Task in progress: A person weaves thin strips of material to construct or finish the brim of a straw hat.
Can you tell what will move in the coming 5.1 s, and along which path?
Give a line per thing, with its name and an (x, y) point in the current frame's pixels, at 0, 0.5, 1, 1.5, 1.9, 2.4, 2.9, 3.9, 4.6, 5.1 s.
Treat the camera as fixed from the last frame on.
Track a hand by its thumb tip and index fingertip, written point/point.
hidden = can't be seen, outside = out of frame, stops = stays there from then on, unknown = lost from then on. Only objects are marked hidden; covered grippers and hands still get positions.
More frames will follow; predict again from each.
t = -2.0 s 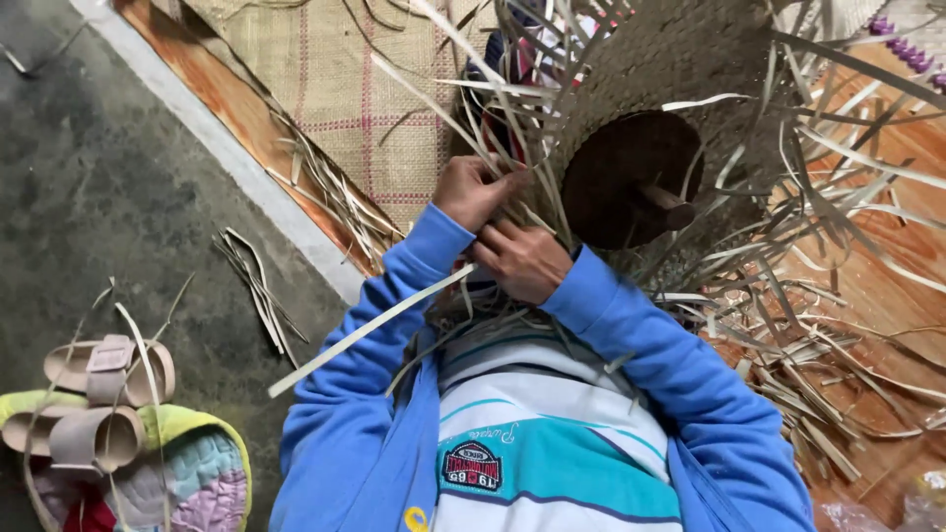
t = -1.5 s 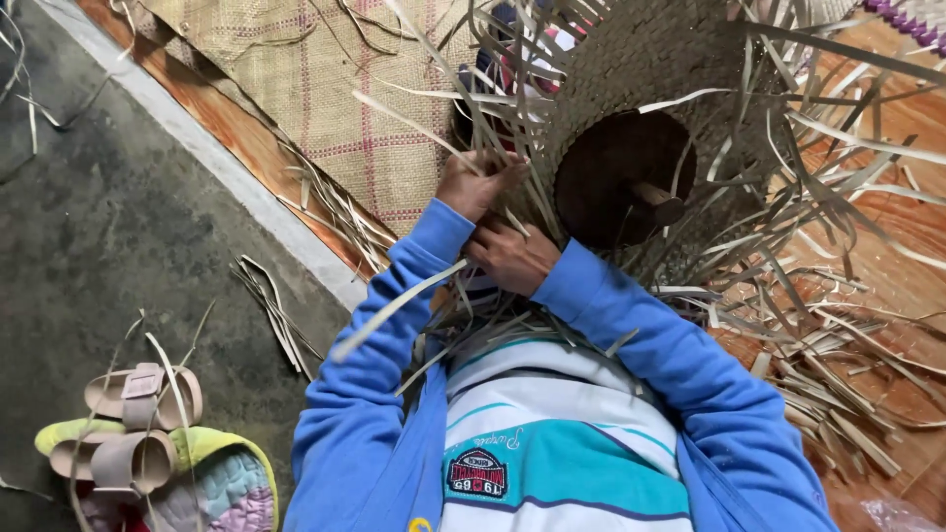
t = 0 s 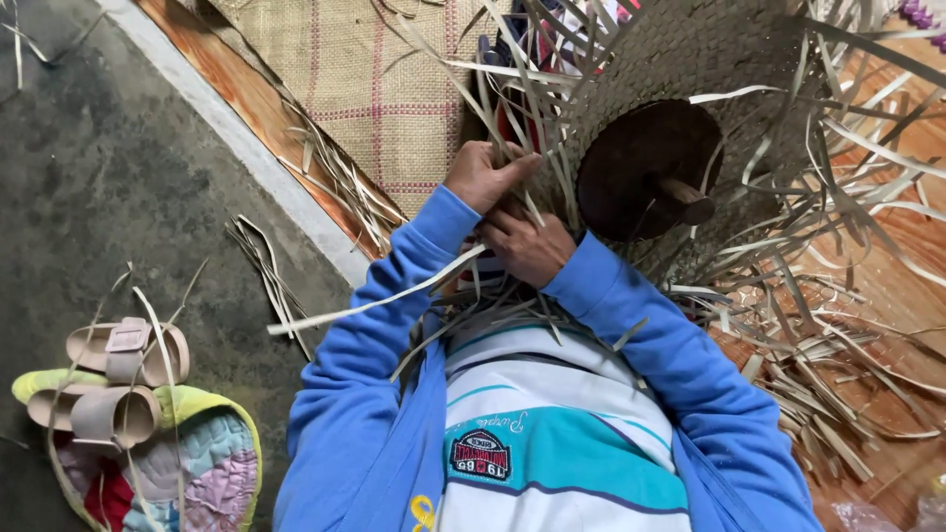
woven straw hat on a wooden form: (680, 126) (689, 121) (671, 130) (637, 120) stops
thin straw strip: hidden hidden hidden (555, 219) (495, 197) (533, 232) (549, 247) (566, 241) (737, 296) hidden
left hand: (538, 163)/(534, 172) (517, 189)/(520, 183) (511, 205)/(521, 187) (475, 210)/(481, 200) (562, 268)/(558, 254) (473, 187)/(475, 179) (423, 201)/(415, 188) (413, 209)/(411, 215) (585, 314)/(581, 308) (512, 184)/(509, 180)
right hand: (476, 231)/(489, 231) (493, 230)/(490, 233) (498, 253)/(492, 245) (626, 281)/(611, 271) (586, 279)/(563, 268) (627, 291)/(616, 284) (679, 290)/(681, 300) (668, 304)/(670, 312) (590, 330)/(607, 311) (670, 188)/(646, 196)

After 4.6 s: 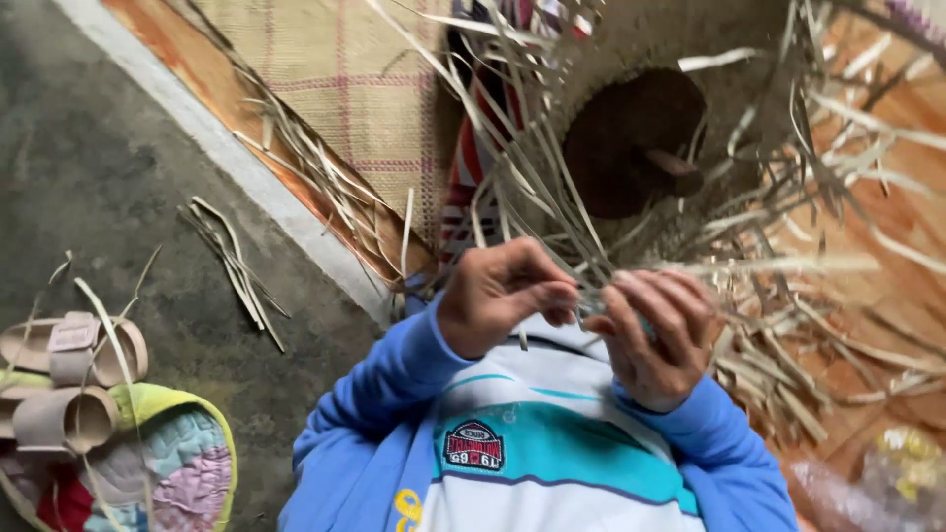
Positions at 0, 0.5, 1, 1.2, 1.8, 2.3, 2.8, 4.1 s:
woven straw hat on a wooden form: (662, 115) (662, 115) (645, 80) (648, 82) (647, 86) (651, 90) (649, 90) (657, 91)
left hand: (573, 294)/(568, 288) (489, 163)/(484, 160) (522, 148)/(511, 148) (519, 153)/(512, 144) (523, 153)/(514, 142) (519, 154)/(513, 142) (520, 153)/(512, 142) (510, 138)/(507, 140)
right hand: (580, 310)/(596, 290) (654, 161)/(631, 170) (545, 139)/(543, 144) (540, 144)/(542, 148) (535, 149)/(543, 154) (534, 149)/(536, 163) (537, 146)/(535, 157) (532, 149)/(541, 155)

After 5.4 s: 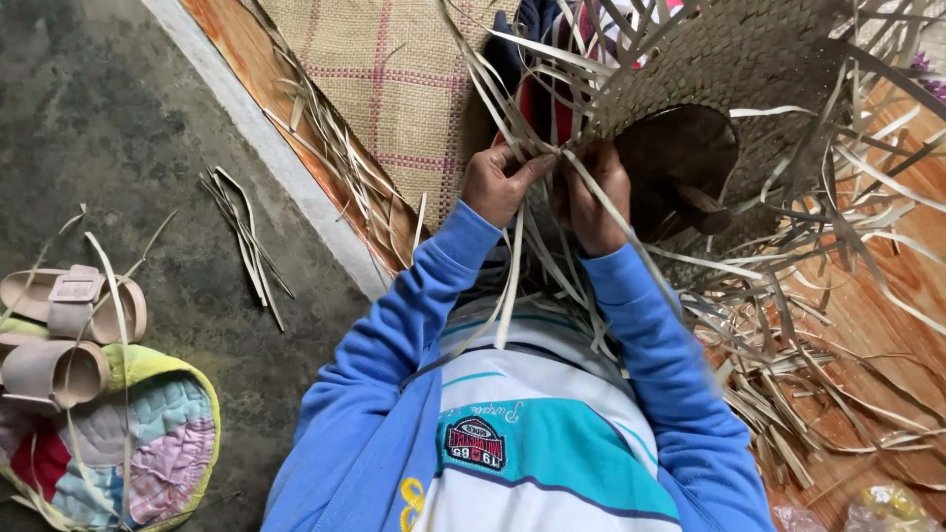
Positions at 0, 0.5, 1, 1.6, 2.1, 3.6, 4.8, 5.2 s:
left hand: (554, 155)/(550, 152) (544, 141)/(533, 167) (551, 157)/(541, 168) (559, 155)/(549, 149) (554, 165)/(550, 152) (558, 155)/(552, 155) (536, 163)/(535, 179) (520, 195)/(520, 187)
right hand: (568, 156)/(569, 161) (566, 153)/(569, 155) (569, 155)/(575, 146) (567, 128)/(570, 131) (555, 145)/(542, 133) (561, 16)/(573, 19) (576, 178)/(579, 178) (569, 179)/(572, 177)

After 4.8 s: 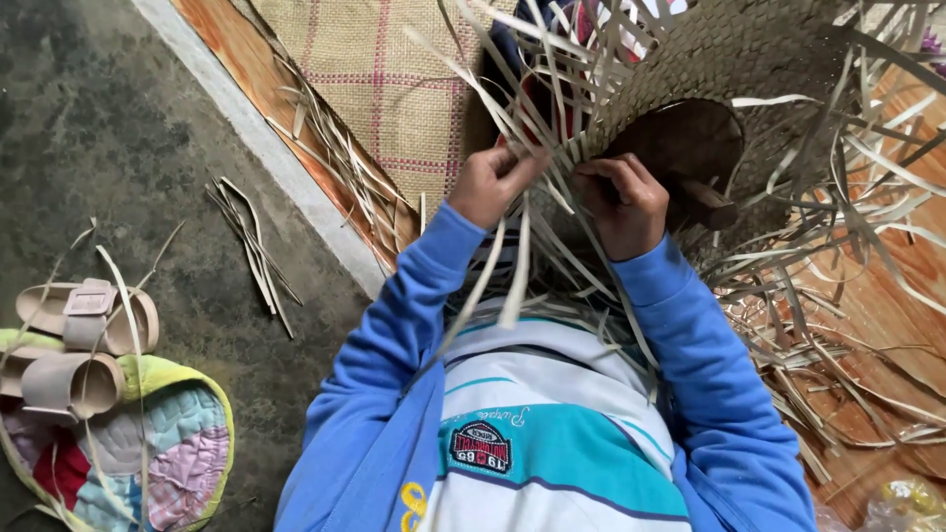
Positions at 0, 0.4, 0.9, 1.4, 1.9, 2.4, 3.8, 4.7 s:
woven straw hat on a wooden form: (712, 124) (710, 125) (711, 127) (721, 138) (724, 158) (713, 168) (726, 131) (699, 130)
left hand: (537, 157)/(538, 173) (523, 190)/(523, 182) (513, 203)/(516, 192) (472, 221)/(476, 215) (551, 180)/(542, 181) (551, 168)/(545, 163) (545, 153)/(535, 171) (542, 153)/(537, 155)
right hand: (578, 170)/(580, 170) (570, 171)/(573, 170) (569, 165)/(566, 168) (494, 230)/(496, 225) (475, 239)/(488, 239) (478, 233)/(486, 238) (563, 141)/(559, 139) (561, 177)/(552, 173)

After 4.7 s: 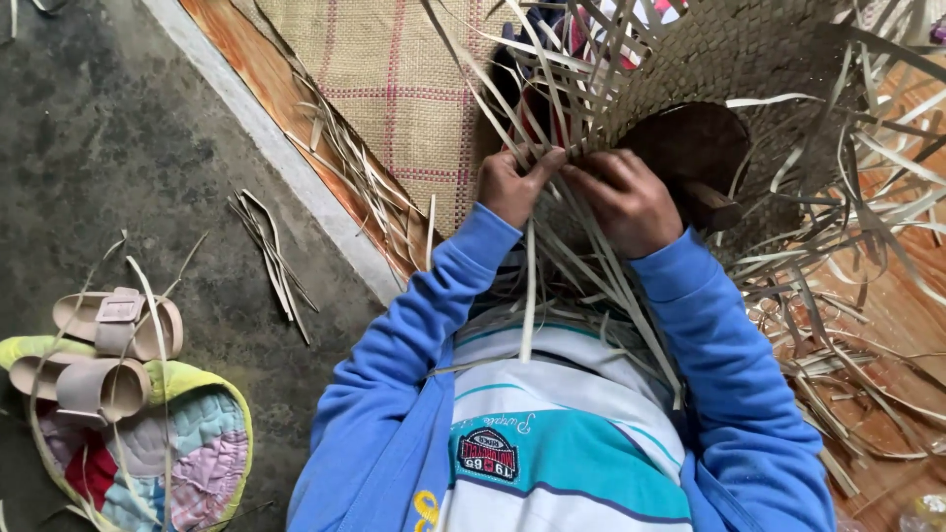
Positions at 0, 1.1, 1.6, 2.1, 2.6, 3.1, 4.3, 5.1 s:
woven straw hat on a wooden form: (718, 127) (718, 126) (716, 120) (722, 131) (715, 135) (730, 150) (732, 113) (756, 109)
left hand: (560, 155)/(555, 157) (544, 150)/(539, 157) (557, 154)/(548, 155) (570, 140)/(543, 173) (563, 141)/(557, 140) (560, 153)/(551, 172) (592, 151)/(570, 147) (608, 126)/(602, 118)
right hand: (578, 178)/(570, 174) (554, 143)/(562, 141) (592, 179)/(584, 174) (592, 170)/(584, 162) (581, 195)/(581, 174) (582, 148)/(583, 158) (569, 198)/(578, 195) (615, 134)/(614, 105)

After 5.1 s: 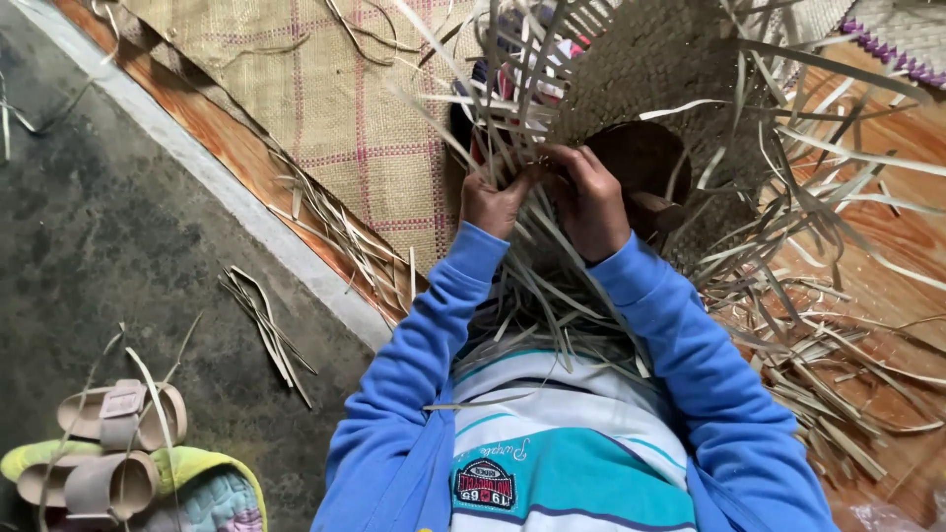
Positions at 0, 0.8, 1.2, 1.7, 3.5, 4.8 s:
woven straw hat on a wooden form: (659, 133) (670, 137) (661, 140) (642, 142) (648, 130) (647, 157)
left hand: (542, 166)/(536, 160) (542, 179)/(529, 159) (540, 170)/(533, 169) (534, 157)/(521, 193) (542, 175)/(529, 163) (544, 160)/(522, 171)
right hand: (544, 172)/(535, 149) (588, 118)/(595, 95) (567, 162)/(560, 154) (527, 236)/(519, 230) (564, 208)/(556, 204) (456, 254)/(458, 249)

